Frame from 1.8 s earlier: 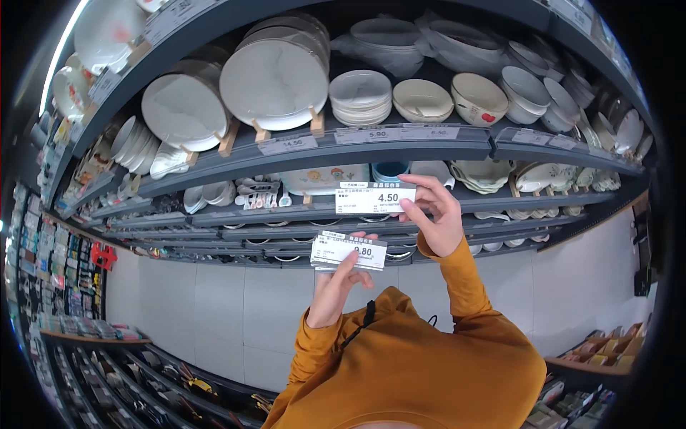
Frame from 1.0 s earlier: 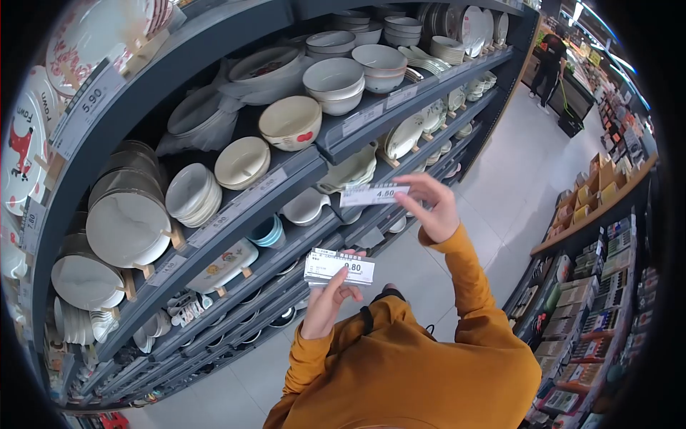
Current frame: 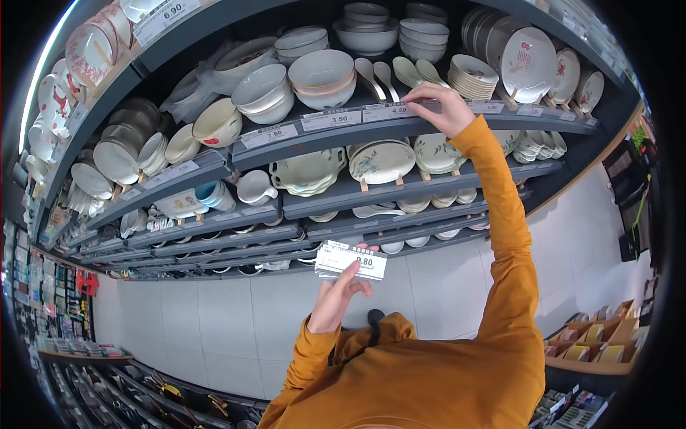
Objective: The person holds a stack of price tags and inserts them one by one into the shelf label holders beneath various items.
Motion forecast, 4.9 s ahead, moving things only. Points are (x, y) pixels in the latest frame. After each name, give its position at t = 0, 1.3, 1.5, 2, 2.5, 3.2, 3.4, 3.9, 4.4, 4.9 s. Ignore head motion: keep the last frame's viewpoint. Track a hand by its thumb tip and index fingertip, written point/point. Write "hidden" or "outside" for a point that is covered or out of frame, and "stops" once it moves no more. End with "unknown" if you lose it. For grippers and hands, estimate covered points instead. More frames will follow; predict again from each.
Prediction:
stack of price tags: (350, 262) (366, 280) (363, 281) (331, 298) (254, 337) (160, 382) (150, 372) (115, 320) (101, 294) (94, 289)
9.80 price tag: (353, 262) (377, 257) (376, 260) (345, 268) (265, 310) (144, 351) (131, 336) (110, 283) (117, 240) (126, 241)
6.50 price tag: hidden (373, 280) (366, 281) (333, 298) (256, 337) (160, 380) (149, 371) (115, 320) (101, 293) (95, 288)
left hand: (355, 262)/(361, 246) (379, 274)/(385, 266) (375, 276)/(379, 269) (339, 295)/(343, 289) (257, 341)/(266, 333) (159, 381)/(160, 369) (147, 371)/(150, 360) (113, 319)/(117, 311) (99, 293)/(104, 286) (93, 288)/(97, 283)
right hand: (414, 106)/(408, 96) (409, 249)/(407, 241) (405, 256)/(398, 246) (370, 267)/(363, 255) (278, 311)/(272, 299) (145, 352)/(142, 344) (131, 337)/(129, 328) (111, 283)/(109, 276) (119, 240)/(119, 237) (126, 239)/(127, 237)

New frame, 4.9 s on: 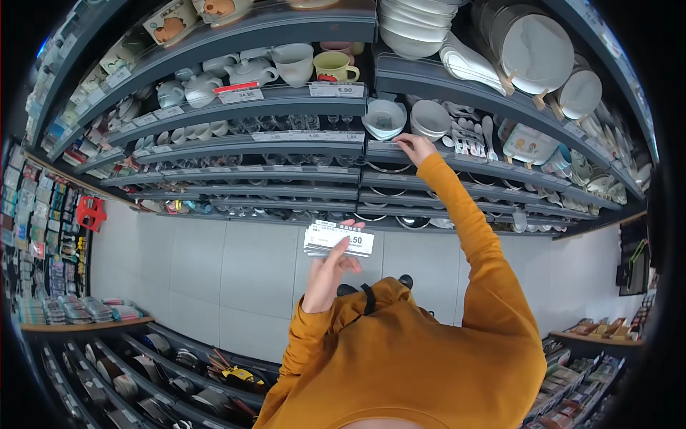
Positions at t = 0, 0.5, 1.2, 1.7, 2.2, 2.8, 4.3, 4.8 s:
stack of price tags: (338, 240) (330, 242) (335, 250) (350, 260) (394, 270) (371, 323) (156, 237) (159, 203)
6.50 price tag: (340, 239) (333, 239) (342, 244) (356, 252) (398, 263) (377, 308) (203, 144) (212, 138)
31.00 price tag: hidden hidden hidden hidden hidden hidden (157, 237) (161, 203)
left hand: (346, 239)/(350, 224) (336, 243)/(344, 226) (347, 252)/(351, 225) (362, 261)/(367, 234) (409, 274)/(411, 249) (392, 321)/(389, 302) (154, 236)/(163, 225) (158, 201)/(168, 192)
right hand: (400, 143)/(398, 140) (398, 146)/(397, 142) (385, 238)/(387, 228) (397, 253)/(402, 241) (443, 270)/(443, 263) (409, 314)/(410, 302) (203, 148)/(205, 142) (213, 134)/(216, 131)

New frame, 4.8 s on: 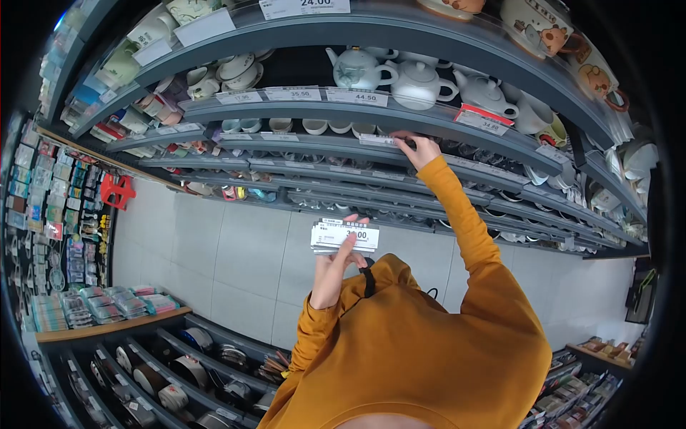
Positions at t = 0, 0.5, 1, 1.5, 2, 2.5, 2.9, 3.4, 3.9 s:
stack of price tags: (344, 237) (340, 226) (320, 227) (215, 290) (182, 312) (186, 321) (191, 333) (197, 338) (203, 336)
31.00 price tag: (347, 237) (343, 226) (324, 226) (217, 290) (184, 312) (188, 321) (198, 330) (206, 333) (213, 331)
left hand: (352, 236)/(353, 219) (348, 223)/(349, 207) (327, 232)/(333, 205) (218, 299)/(228, 271) (181, 320)/(190, 294) (185, 330)/(194, 305) (194, 343)/(202, 325) (201, 346)/(211, 342) (207, 344)/(218, 341)
right hand: (397, 141)/(396, 136) (388, 187)/(392, 182) (378, 232)/(381, 223) (286, 285)/(283, 277) (238, 314)/(238, 306) (224, 335)/(223, 332) (216, 342)/(221, 337) (225, 344)/(230, 337) (231, 345)/(237, 338)

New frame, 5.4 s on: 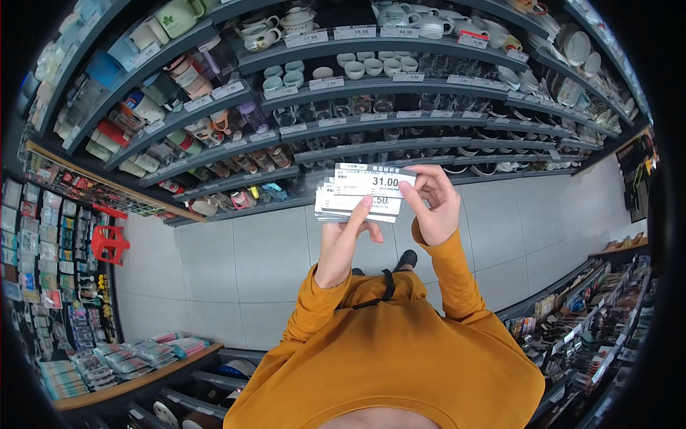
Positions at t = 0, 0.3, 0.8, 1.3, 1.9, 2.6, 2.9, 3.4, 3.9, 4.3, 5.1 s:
stack of price tags: (355, 205) (358, 197) (360, 189) (364, 185) (366, 196) (370, 210) (372, 212) (376, 208) (374, 206) (367, 205) (365, 201)
31.00 price tag: (374, 181) (377, 175) (379, 167) (380, 164) (380, 173) (386, 181) (388, 182) (389, 182) (385, 179) (379, 177) (372, 174)
6.50 price tag: (361, 204) (364, 196) (366, 188) (370, 185) (372, 194) (378, 201) (380, 202) (382, 201) (378, 198) (372, 197) (370, 194)
left hand: (365, 199)/(373, 194) (368, 192)/(376, 187) (371, 184)/(378, 180) (376, 178)/(382, 176) (378, 187)/(384, 184) (382, 196)/(386, 192) (384, 197)/(388, 194) (386, 196)/(392, 193) (383, 192)/(388, 190) (377, 192)/(381, 187) unknown
right hand: (402, 187)/(406, 171) (404, 181)/(408, 165) (405, 173)/(409, 158) (407, 171)/(410, 155) (405, 181)/(411, 182) (412, 190)/(416, 195) (413, 191)/(418, 197) (414, 191)/(418, 193) (414, 188)/(416, 183) (408, 185)/(410, 182) (401, 182)/(404, 178)

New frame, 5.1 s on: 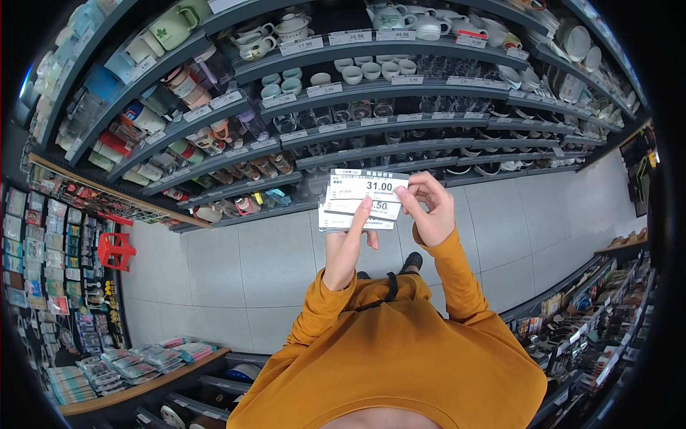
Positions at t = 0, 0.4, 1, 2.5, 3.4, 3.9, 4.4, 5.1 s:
stack of price tags: (361, 213) (360, 211) (359, 215) (386, 124) hidden hidden (375, 124) (368, 122)
31.00 price tag: (368, 186) (371, 186) (369, 140) outside outside stops
6.50 price tag: (366, 206) (366, 204) (359, 211) (385, 121) hidden hidden (373, 122) (367, 120)
right hand: (398, 194)/(400, 189) (401, 191)/(405, 183) (398, 136)/(394, 121) outside outside outside stops

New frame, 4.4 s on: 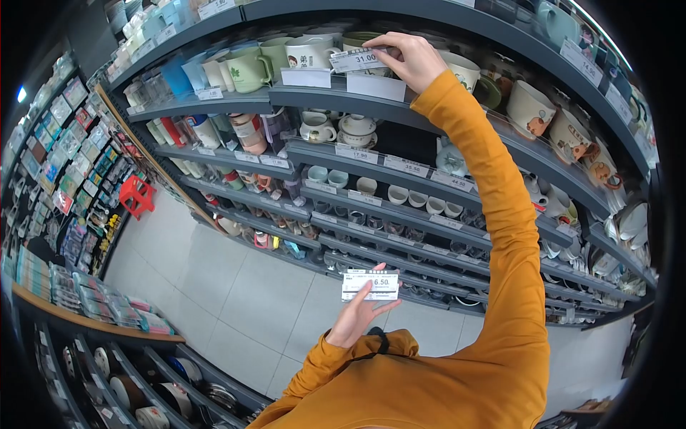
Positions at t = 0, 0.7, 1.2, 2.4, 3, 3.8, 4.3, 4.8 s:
stack of price tags: (370, 285) (365, 281) (361, 278) (354, 264) (361, 248) (383, 248) (293, 215) (219, 182)
31.00 price tag: (357, 59) (360, 62) (375, 73) (369, 83) stops
6.50 price tag: (370, 282) (365, 278) (362, 275) (355, 260) (367, 229) (395, 223) (300, 174) (233, 79)
right hand: (375, 52)/(370, 42) (378, 52)/(370, 45) (398, 69)/(388, 62) (388, 74)/(384, 67) (397, 226)/(395, 213) (422, 222)/(414, 208) (321, 176)/(321, 170) (240, 75)/(243, 70)

